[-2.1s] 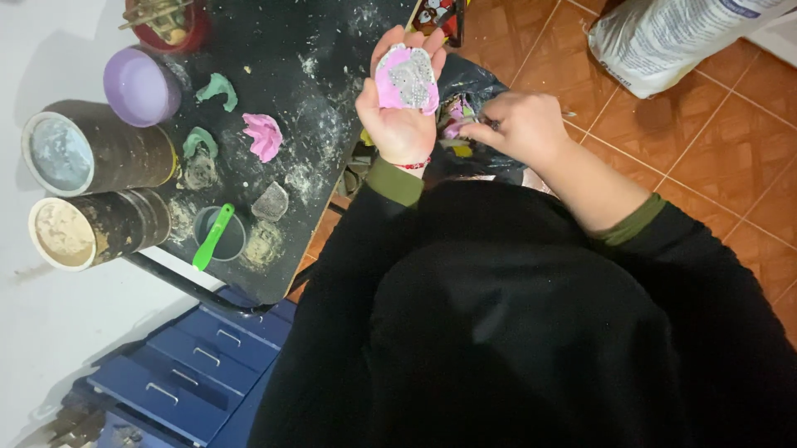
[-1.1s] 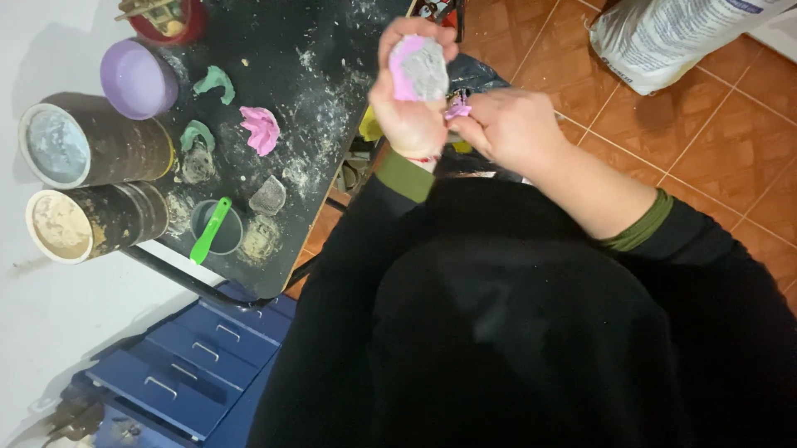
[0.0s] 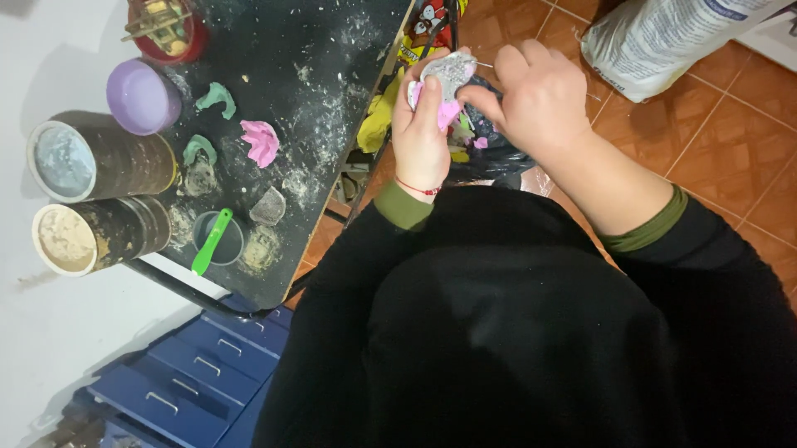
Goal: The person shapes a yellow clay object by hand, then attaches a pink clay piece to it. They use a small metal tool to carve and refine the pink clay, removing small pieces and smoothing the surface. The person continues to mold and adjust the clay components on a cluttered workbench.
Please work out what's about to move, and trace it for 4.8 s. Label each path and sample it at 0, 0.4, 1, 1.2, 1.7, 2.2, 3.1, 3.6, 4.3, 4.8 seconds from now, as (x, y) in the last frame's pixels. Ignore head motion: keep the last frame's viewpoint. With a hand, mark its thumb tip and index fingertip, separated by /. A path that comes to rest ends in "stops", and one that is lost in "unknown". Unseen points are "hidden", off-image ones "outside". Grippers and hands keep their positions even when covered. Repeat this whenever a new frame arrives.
grey dental impression tray with pink material: (442, 87) (441, 85) (448, 93) (442, 89) (455, 102) (460, 84) (436, 85) (420, 78) (435, 85) (424, 78)
thin metal carving tool: (496, 87) (482, 82) (478, 91) (483, 73) (486, 94) (500, 74) (480, 108) (471, 123) hidden hidden
left hand: (430, 79)/(442, 54) (427, 79)/(438, 55) (407, 74)/(451, 56) (397, 74)/(443, 55) (429, 74)/(472, 54) (430, 71)/(464, 46) (408, 77)/(426, 67) (389, 64)/(414, 54) (394, 68)/(426, 63) (390, 75)/(415, 61)
right hand: (464, 92)/(507, 81) (457, 95)/(492, 91) (459, 94)/(491, 88) (478, 89)/(491, 78) (493, 104)/(491, 89) (463, 130)/(511, 83) (445, 130)/(475, 120) (460, 136)/(492, 129) (455, 143)/(502, 98) (449, 128)/(478, 125)

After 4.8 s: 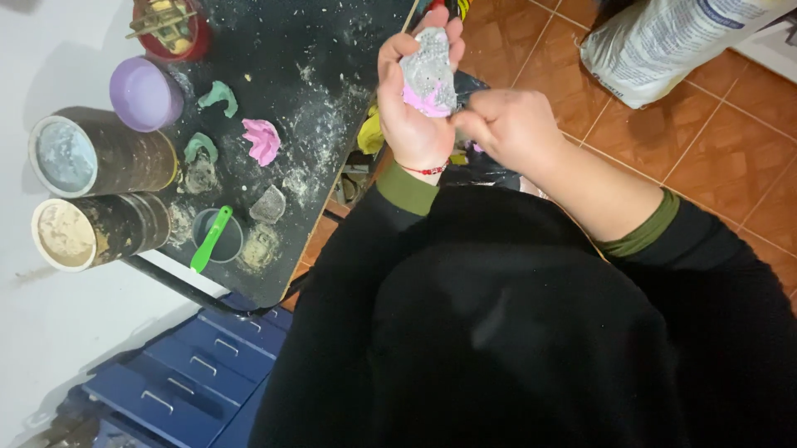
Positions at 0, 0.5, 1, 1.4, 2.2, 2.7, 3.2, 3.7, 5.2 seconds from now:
grey dental impression tray with pink material: (427, 72) (464, 103) (448, 95) (434, 90) (442, 96) (444, 97) (438, 95) stops
thin metal carving tool: hidden (490, 62) (475, 76) (449, 112) (469, 80) (460, 115) (470, 91) (471, 98) (451, 109)
left hand: (393, 69)/(418, 55) (434, 78)/(467, 60) (407, 78)/(449, 69) (395, 97)/(435, 72) (412, 79)/(446, 75) (418, 87)/(442, 81) (406, 74)/(435, 83) (388, 70)/(442, 62) (406, 97)/(447, 74)
right hand: (452, 124)/(481, 121) (485, 84)/(499, 78) (444, 129)/(488, 84) (442, 123)/(461, 118) (446, 141)/(491, 76) (449, 132)/(484, 114) (454, 128)/(482, 91) (476, 115)/(468, 104) (443, 125)/(461, 132)

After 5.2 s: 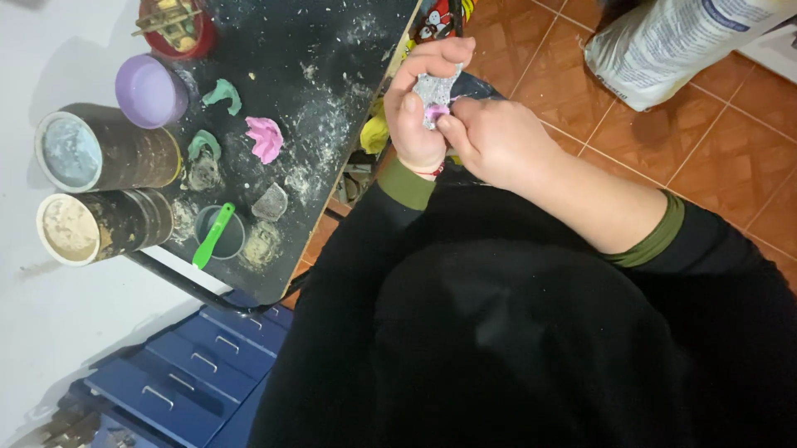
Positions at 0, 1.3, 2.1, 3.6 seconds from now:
grey dental impression tray with pink material: (436, 95) (442, 87) (450, 81) (493, 84)
thin metal carving tool: (453, 108) (497, 96) (498, 92) (528, 137)
left hand: (408, 96)/(449, 73) (392, 81)/(447, 51) (405, 52)/(438, 62) (475, 108)/(481, 88)
right hand: (445, 124)/(463, 131) (483, 113)/(509, 114) (485, 113)/(502, 99) (542, 81)/(520, 96)

